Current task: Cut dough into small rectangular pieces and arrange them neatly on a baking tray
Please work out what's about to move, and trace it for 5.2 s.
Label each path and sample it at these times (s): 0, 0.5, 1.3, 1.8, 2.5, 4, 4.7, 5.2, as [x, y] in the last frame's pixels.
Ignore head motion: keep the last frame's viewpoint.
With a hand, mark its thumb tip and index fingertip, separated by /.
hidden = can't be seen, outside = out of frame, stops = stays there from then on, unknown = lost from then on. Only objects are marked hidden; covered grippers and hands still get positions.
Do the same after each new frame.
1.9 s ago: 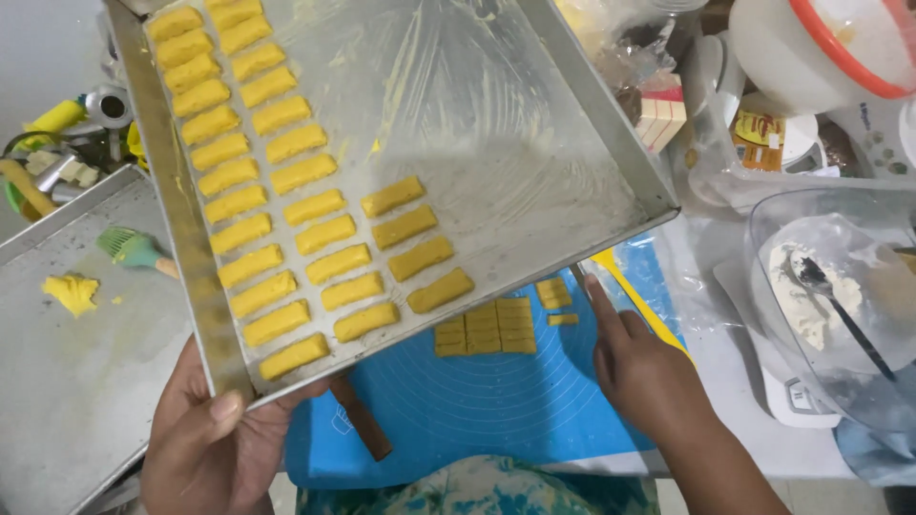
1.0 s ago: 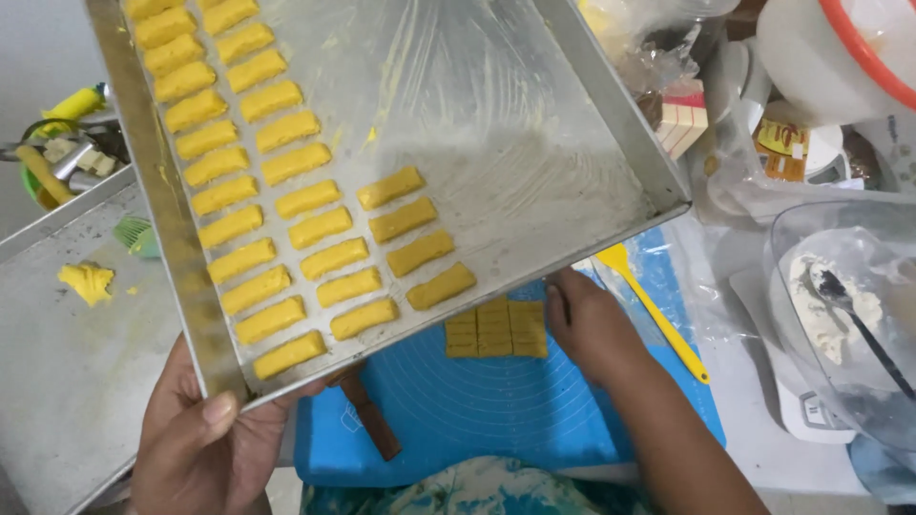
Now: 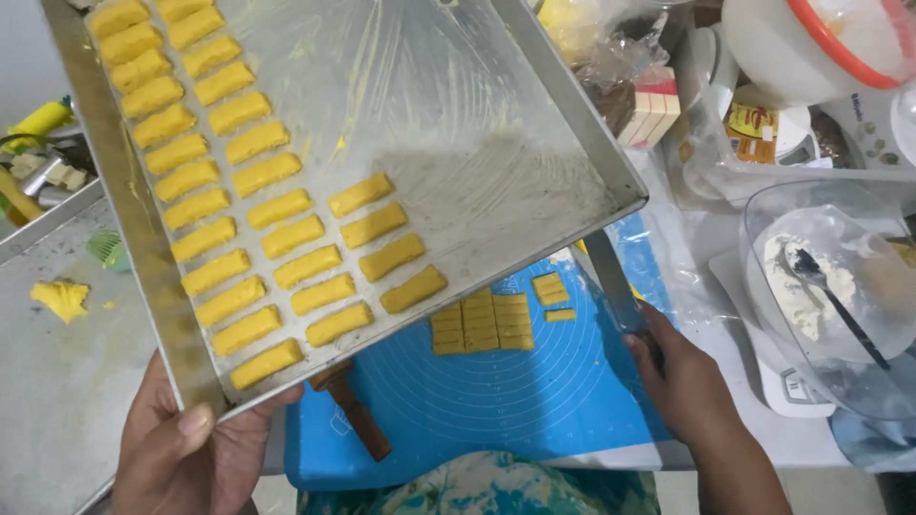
metal baking tray with rows of dough pieces: [343, 140] [331, 141] [327, 140] [325, 138] [331, 143] [331, 140] [346, 149] [346, 151]
knife with wooden handle: [630, 318] [645, 314] [630, 306] [610, 296] [610, 300] [643, 273] hidden hidden
left hand: [205, 407]/[228, 295] [201, 405]/[218, 292] [195, 407]/[211, 290] [193, 409]/[208, 291] [192, 409]/[212, 298] [196, 407]/[217, 292] [205, 411]/[233, 300] [212, 406]/[231, 294]
right hand: [630, 344]/[639, 307] [653, 323]/[643, 292] [630, 314]/[618, 271] [613, 312]/[598, 267] [607, 314]/[592, 268] [640, 288]/[631, 237] [555, 244]/[527, 208] [555, 240]/[537, 196]

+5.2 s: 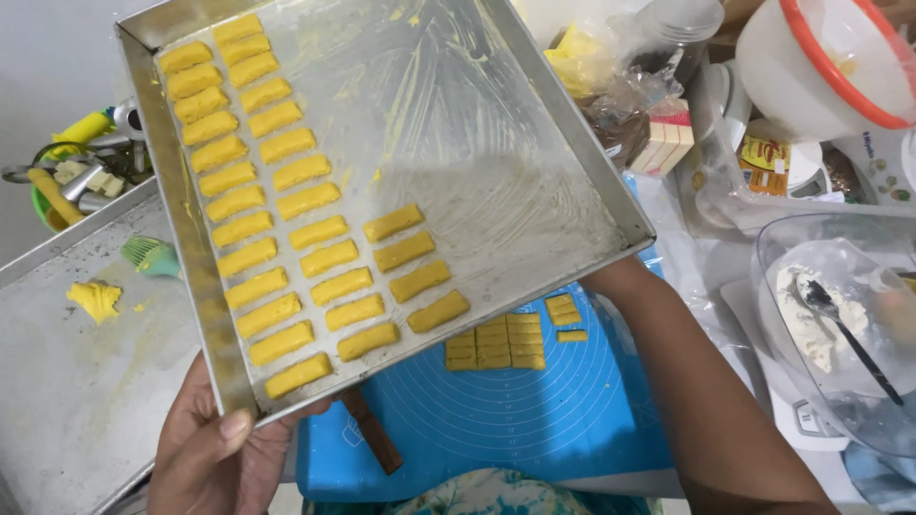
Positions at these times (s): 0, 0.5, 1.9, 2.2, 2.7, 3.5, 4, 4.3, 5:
metal baking tray with rows of dough pieces: [379, 175] [378, 175] [449, 221] [458, 234] [464, 246] [508, 243] [505, 231] [493, 222] [488, 223]
small rectangular dough piece: hidden hidden [580, 386] hidden hidden [488, 292] [490, 276] [476, 261] [476, 261]
left hand: [248, 410]/[264, 304] [243, 413]/[263, 301] [322, 430]/[333, 336] [346, 435]/[355, 341] [359, 445]/[362, 356] [406, 417]/[411, 341] [412, 390]/[419, 323] [405, 383]/[407, 314] [407, 392]/[407, 321]
right hand: [569, 262]/[552, 218] [549, 278]/[541, 233] [578, 397]/[577, 367] [589, 399]/[568, 383] [565, 383]/[566, 332] [506, 300]/[481, 259] [505, 292]/[482, 246] [534, 340]/[520, 332] [387, 440]/[367, 429]

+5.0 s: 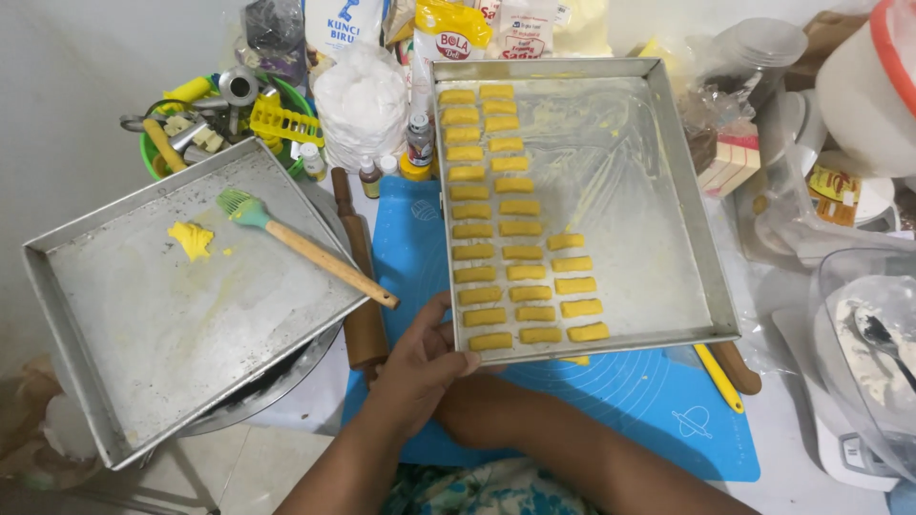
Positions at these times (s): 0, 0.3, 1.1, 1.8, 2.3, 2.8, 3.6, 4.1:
metal baking tray with rows of dough pieces: [572, 205] [574, 210] [543, 183] [585, 200] [575, 195] [573, 194] [677, 105] [643, 90]
wooden rolling pin: [359, 286] [359, 286] [359, 286] [359, 286] [359, 286] [359, 286] [378, 280] [478, 318]
left hand: [478, 352]/[478, 291] [480, 362]/[478, 297] [472, 333]/[466, 278] [473, 327]/[477, 269] [465, 320]/[473, 266] [467, 325]/[470, 267] [512, 316]/[510, 235] [504, 305]/[503, 229]
right hand: [434, 407]/[414, 396] [423, 422]/[402, 411] [538, 413]/[517, 399] [615, 337]/[623, 295] [617, 340]/[621, 312] [613, 345]/[613, 329] [411, 393]/[402, 375] [520, 397]/[525, 339]

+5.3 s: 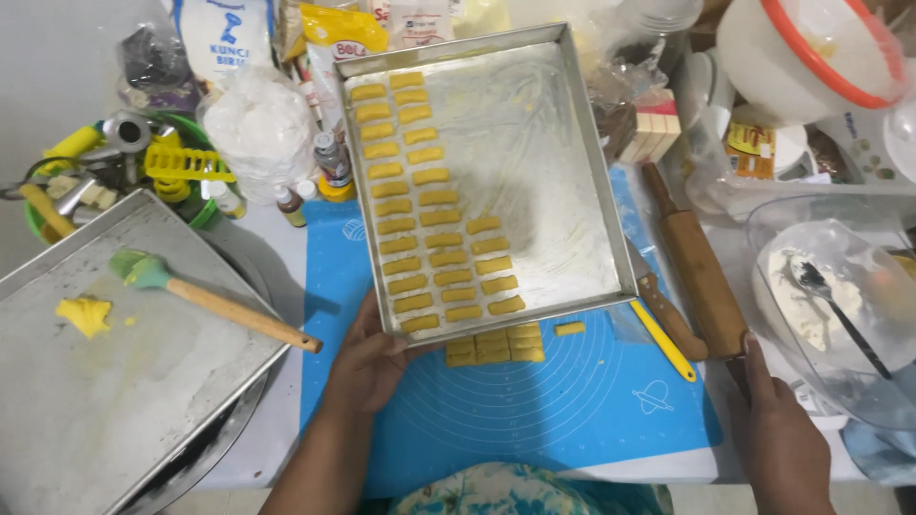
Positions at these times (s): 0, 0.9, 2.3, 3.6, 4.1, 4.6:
metal baking tray with rows of dough pieces: [479, 183] [455, 172] [466, 179] [472, 183] [457, 175] [454, 172]
small rectangular dough piece: [570, 329] [570, 329] [556, 330] [523, 296] [523, 279] [523, 279]
left hand: [405, 338]/[401, 266] [393, 344]/[388, 269] [392, 342]/[396, 269] [397, 341]/[398, 270] [387, 332]/[389, 267] [386, 333]/[388, 265]
right hand: [737, 397]/[751, 337] [600, 327]/[593, 321] [556, 336]/[545, 316] [520, 309]/[516, 292] [669, 233]/[672, 231] [545, 303]/[535, 289]

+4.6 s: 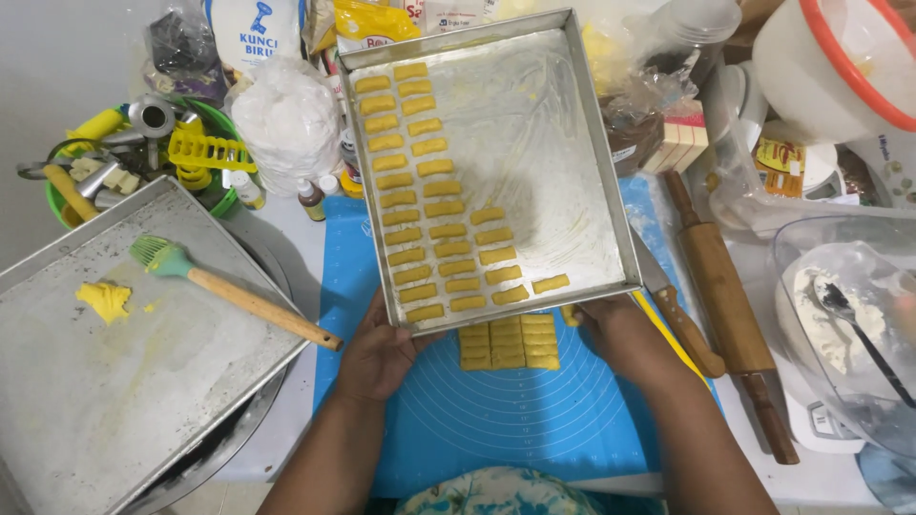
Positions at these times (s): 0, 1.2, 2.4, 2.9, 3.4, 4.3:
small rectangular dough piece: hidden hidden [577, 344] [586, 342] [585, 345] [628, 341]
right hand: [571, 311]/[561, 296] [564, 313]/[564, 259] [580, 347]/[575, 336] [582, 354]/[580, 332] [584, 360]/[578, 327] [637, 356]/[630, 337]

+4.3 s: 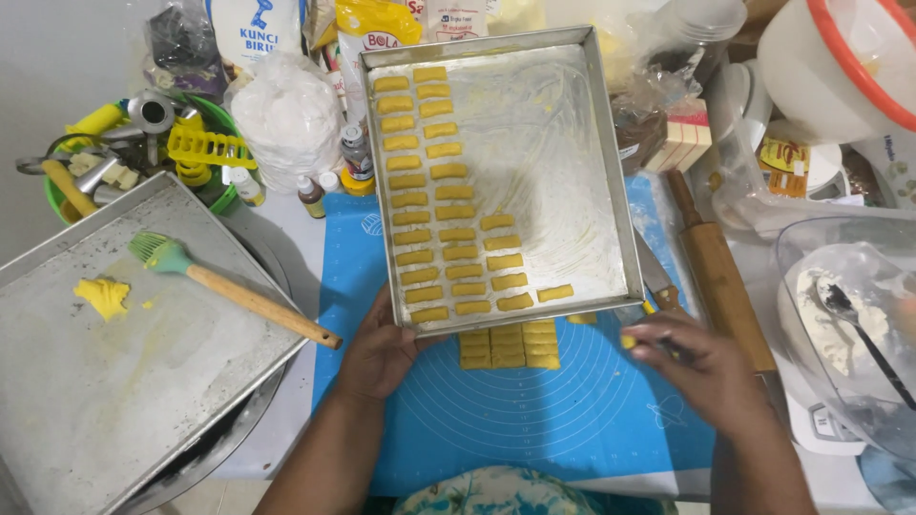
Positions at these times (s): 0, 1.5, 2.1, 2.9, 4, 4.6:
small rectangular dough piece: [628, 340] [595, 299] [596, 289] [596, 277] stops
right hand: [637, 355]/[630, 336] [623, 300]/[603, 301] [584, 303]/[570, 297] [651, 287]/[650, 286] [575, 311]/[578, 297] [564, 311]/[566, 309]

